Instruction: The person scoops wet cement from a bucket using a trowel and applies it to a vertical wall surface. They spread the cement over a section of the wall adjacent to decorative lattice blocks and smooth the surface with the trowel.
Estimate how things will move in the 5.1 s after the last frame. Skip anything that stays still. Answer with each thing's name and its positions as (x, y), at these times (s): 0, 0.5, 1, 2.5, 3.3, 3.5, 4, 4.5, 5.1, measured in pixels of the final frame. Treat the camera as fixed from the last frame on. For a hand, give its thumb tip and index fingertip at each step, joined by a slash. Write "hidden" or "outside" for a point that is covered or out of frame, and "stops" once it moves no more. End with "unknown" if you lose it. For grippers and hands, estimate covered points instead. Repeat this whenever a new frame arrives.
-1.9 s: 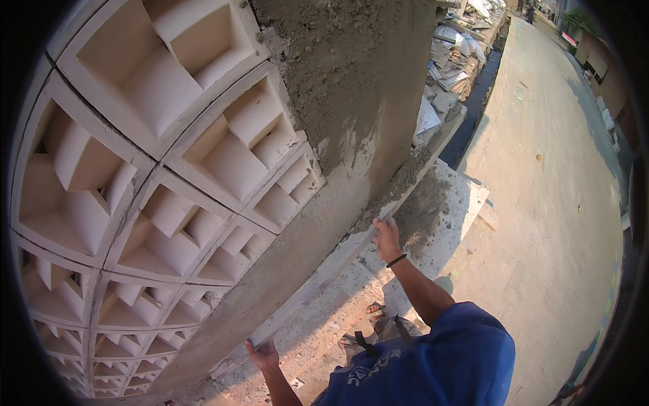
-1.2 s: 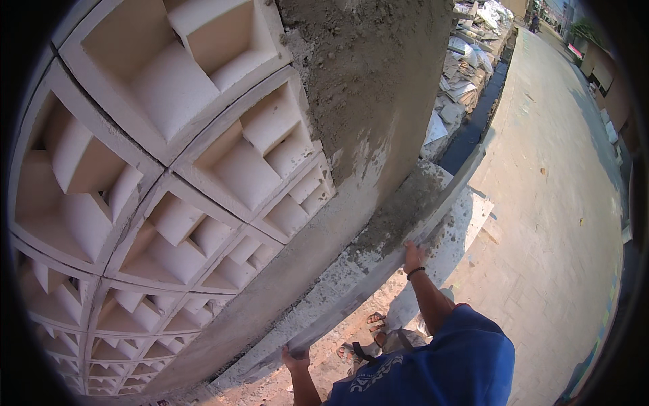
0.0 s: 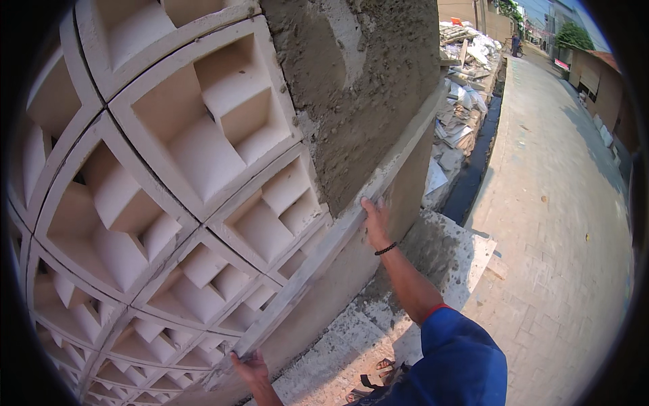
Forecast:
long aluminium screed bar: (333, 240) (337, 219) (347, 210) (317, 235) (384, 321) (387, 323) (333, 262) (330, 227) (337, 221)
left hand: (228, 353)/(235, 345) (230, 346)/(236, 336) (232, 349)/(241, 339) (207, 384)/(214, 373) (292, 401)/(299, 399) (294, 398)/(299, 395) (235, 369)/(242, 364) (237, 355)/(242, 347) (231, 354)/(236, 346)
right hand: (363, 200)/(377, 199) (371, 167)/(372, 166) (382, 149)/(393, 150) (349, 192)/(362, 182) (403, 296)/(424, 295) (410, 286)/(424, 279) (361, 228)/(370, 218) (361, 178)/(374, 172) (366, 174)/(379, 168)

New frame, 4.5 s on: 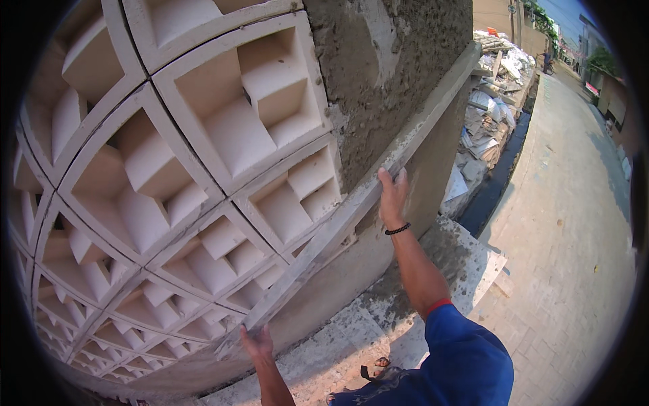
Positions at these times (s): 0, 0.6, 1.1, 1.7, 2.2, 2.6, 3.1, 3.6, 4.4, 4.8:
long aluminium screed bar: (348, 213) (356, 208) (362, 209) (356, 181) (344, 187) (337, 173) (346, 170) (385, 317) (379, 259) (348, 214)
left hand: (239, 325)/(245, 319) (234, 323)/(240, 317) (230, 327)/(237, 320) (233, 319)/(240, 311) (222, 324)/(229, 317) (209, 323)/(217, 314) (194, 336)/(204, 325) (247, 377)/(254, 372) (222, 362)/(231, 353) (197, 353)/(206, 342)
right hand: (383, 170)/(397, 167) (388, 166)/(401, 163) (398, 165)/(410, 167) (396, 121)/(411, 125) (386, 122)/(403, 125) (390, 99)/(410, 108) (410, 88)/(420, 96) (425, 281)/(437, 279) (425, 220)/(434, 215) (379, 185)/(393, 179)

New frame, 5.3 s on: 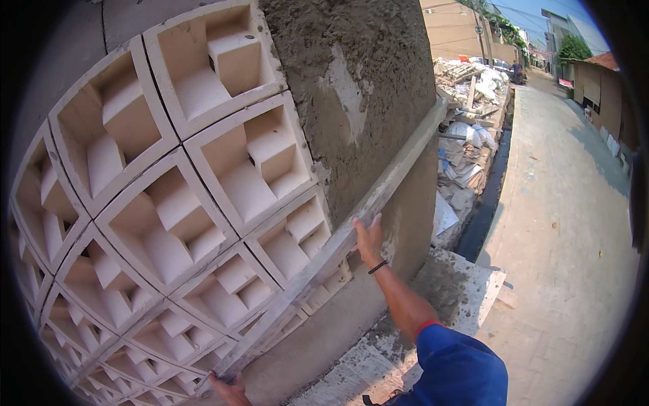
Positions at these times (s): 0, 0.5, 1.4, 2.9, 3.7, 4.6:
long aluminium screed bar: (333, 249) (325, 196) (318, 186) (321, 233) (327, 222) (339, 190)
left hand: (206, 373)/(212, 368) (204, 354)/(213, 346) (198, 350)/(207, 342) (213, 362)/(220, 357) (219, 364)/(228, 358) (207, 371)/(214, 360)
right hand: (355, 218)/(376, 216) (352, 149)/(378, 146) (349, 128)/(378, 129) (343, 190)/(374, 186) (348, 174)/(380, 169) (376, 129)/(399, 128)

